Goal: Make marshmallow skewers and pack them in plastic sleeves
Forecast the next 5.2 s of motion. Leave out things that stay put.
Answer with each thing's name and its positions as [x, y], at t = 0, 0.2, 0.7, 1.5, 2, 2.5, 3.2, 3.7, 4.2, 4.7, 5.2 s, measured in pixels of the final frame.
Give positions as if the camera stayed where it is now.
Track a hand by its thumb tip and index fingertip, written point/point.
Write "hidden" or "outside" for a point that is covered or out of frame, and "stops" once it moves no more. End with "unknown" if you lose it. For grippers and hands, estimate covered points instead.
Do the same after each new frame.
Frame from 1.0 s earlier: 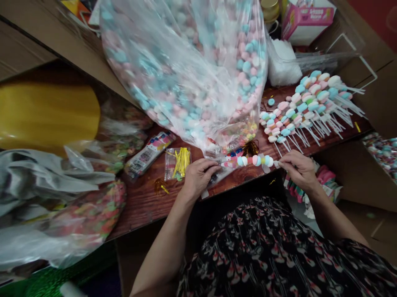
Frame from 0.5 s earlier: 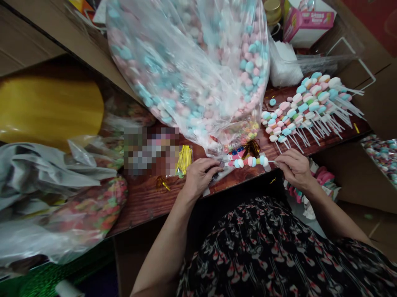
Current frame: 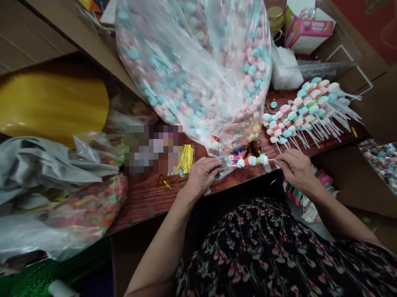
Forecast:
pastel marshmallow skewer: [249, 162] [251, 154] [255, 158] [242, 162] [244, 165] [243, 167] [239, 176] [235, 169] [235, 171] [233, 170] [237, 182]
clear printed plastic sleeve: [218, 171] [218, 171] [218, 169] [219, 172] [225, 167] [229, 172] [233, 177] [229, 171] [230, 174] [228, 172] [234, 187]
left hand: [223, 168]/[223, 167] [220, 167]/[224, 168] [221, 162]/[223, 164] [225, 168]/[227, 162] [233, 170]/[235, 162] [241, 178]/[239, 171] [250, 191]/[247, 178] [248, 180]/[240, 171] [237, 177]/[233, 175] [241, 181]/[235, 174] [243, 211]/[232, 199]
right hand: [277, 161]/[276, 164] [277, 159]/[276, 162] [283, 163]/[281, 166] [270, 166]/[263, 167] [277, 171]/[267, 172] [274, 162]/[268, 164] [265, 169]/[262, 171] [261, 166]/[257, 168] [258, 167]/[256, 170] [254, 165]/[254, 168] [252, 168]/[251, 170]

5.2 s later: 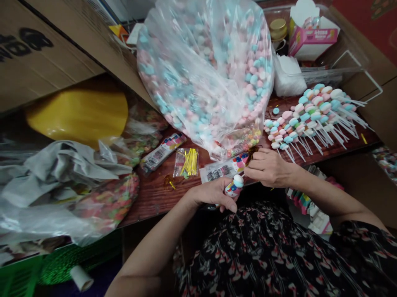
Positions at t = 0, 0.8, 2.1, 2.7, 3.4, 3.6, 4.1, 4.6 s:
pastel marshmallow skewer: [234, 186] [237, 181] [235, 187] [241, 203] [243, 187] [243, 187] [240, 189] [241, 182]
clear printed plastic sleeve: [231, 191] [233, 184] [231, 189] [239, 208] [239, 189] [239, 188] [235, 190] [236, 187]
left hand: [238, 214]/[229, 202] [246, 193]/[239, 186] [244, 199]/[235, 192] [239, 242]/[236, 217] [245, 202]/[250, 193] [247, 204]/[248, 193] [249, 202]/[253, 187] [245, 202]/[243, 193]
right hand: [249, 174]/[248, 175] [256, 171]/[255, 174] [256, 178]/[254, 181] [257, 189]/[258, 188] [266, 181]/[261, 182] [266, 182]/[262, 183] [256, 191]/[258, 189] [261, 169]/[260, 171]

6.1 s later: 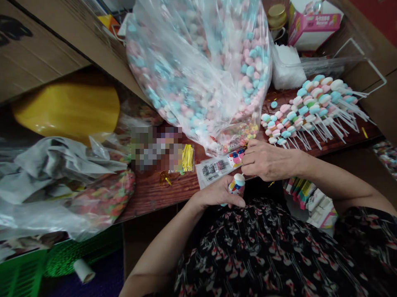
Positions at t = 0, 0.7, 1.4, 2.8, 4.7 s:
pastel marshmallow skewer: [236, 185] [237, 181] [231, 177] [233, 183] [240, 176]
clear printed plastic sleeve: [234, 188] [235, 183] [230, 178] [232, 184] [239, 182]
left hand: [247, 209]/[237, 198] [249, 194]/[245, 187] [243, 186]/[237, 179] [242, 189]/[239, 180] [239, 167]/[243, 161]
right hand: [250, 169]/[252, 175] [249, 178]/[251, 182] [248, 169]/[243, 172] [247, 180]/[248, 181] [243, 168]/[244, 173]

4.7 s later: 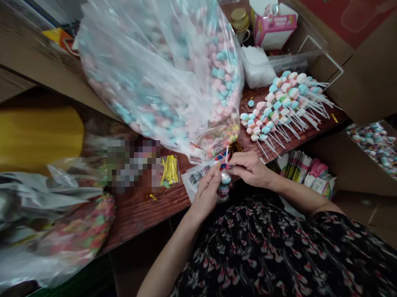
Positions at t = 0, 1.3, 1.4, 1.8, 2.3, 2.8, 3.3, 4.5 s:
pastel marshmallow skewer: [225, 179] [223, 176] [222, 174] [213, 176] [218, 179] [217, 181] [214, 187] [217, 184]
clear printed plastic sleeve: [225, 185] [221, 178] [220, 177] [211, 181] [218, 183] [216, 184] [214, 192] [217, 188]
gold twist tie: hidden hidden hidden [248, 144] [227, 159] [222, 165] [218, 171] [222, 174]
left hand: [222, 171]/[227, 164] [229, 177]/[231, 179] [227, 174]/[228, 175] [217, 171]/[218, 170] [227, 176]/[230, 178] [223, 180]/[226, 178] [215, 173]/[215, 171] [221, 177]/[221, 178]
right hand: [226, 171]/[229, 175] [250, 148]/[248, 149] [251, 144]/[250, 146] [254, 141]/[251, 143] [238, 159]/[225, 159] [226, 177]/[227, 174] [223, 179]/[217, 175] [224, 179]/[226, 179]

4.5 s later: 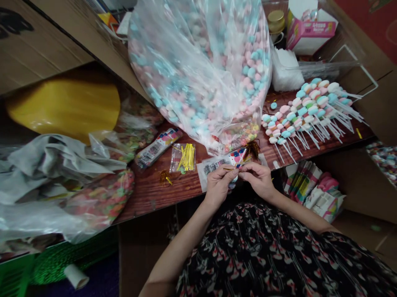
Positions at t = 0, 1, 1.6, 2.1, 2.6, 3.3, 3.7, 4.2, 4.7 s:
pastel marshmallow skewer: [233, 177] [229, 210] [238, 159] [183, 222] hidden hidden hidden hidden hidden
clear printed plastic sleeve: [232, 181] [224, 208] [238, 162] [184, 231] hidden hidden hidden hidden hidden
gold twist tie: [239, 168] hidden hidden [180, 195] hidden hidden hidden hidden hidden
pastel marshmallow skewer: [271, 139] [271, 139] [271, 139] [271, 139] [271, 139] [271, 137] [288, 145] [286, 152] [282, 151]
left hand: [238, 171]/[238, 172] [242, 223]/[241, 215] [237, 189]/[241, 182] [196, 213]/[162, 177] unknown
right hand: [240, 174]/[242, 175] [245, 209]/[246, 207] [236, 153]/[235, 157] [184, 206]/[186, 201] [271, 146]/[271, 147] [289, 143]/[285, 145] [315, 154]/[313, 158] [301, 156]/[300, 164] [300, 154]/[298, 160]

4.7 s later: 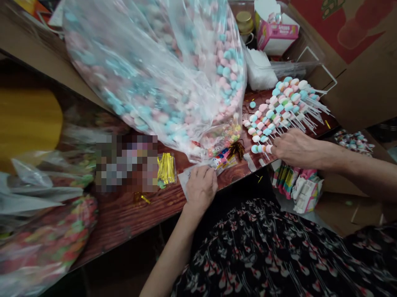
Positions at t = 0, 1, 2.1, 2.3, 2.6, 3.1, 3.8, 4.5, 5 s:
pastel marshmallow skewer: [266, 149] hidden [225, 169] [218, 171] [220, 172] [220, 178] [224, 188] [219, 195] [214, 206]
clear printed plastic sleeve: [205, 167] [205, 174] [204, 178] [202, 176] [208, 177] [219, 183] [227, 194] [225, 199] [219, 207]
left hand: [214, 174]/[216, 171] [207, 172]/[208, 172] [211, 177]/[209, 173] [211, 177]/[209, 162] [220, 178]/[222, 168] [230, 187]/[224, 167] [229, 180]/[231, 182] [223, 182]/[228, 188] [229, 193]/[223, 203]

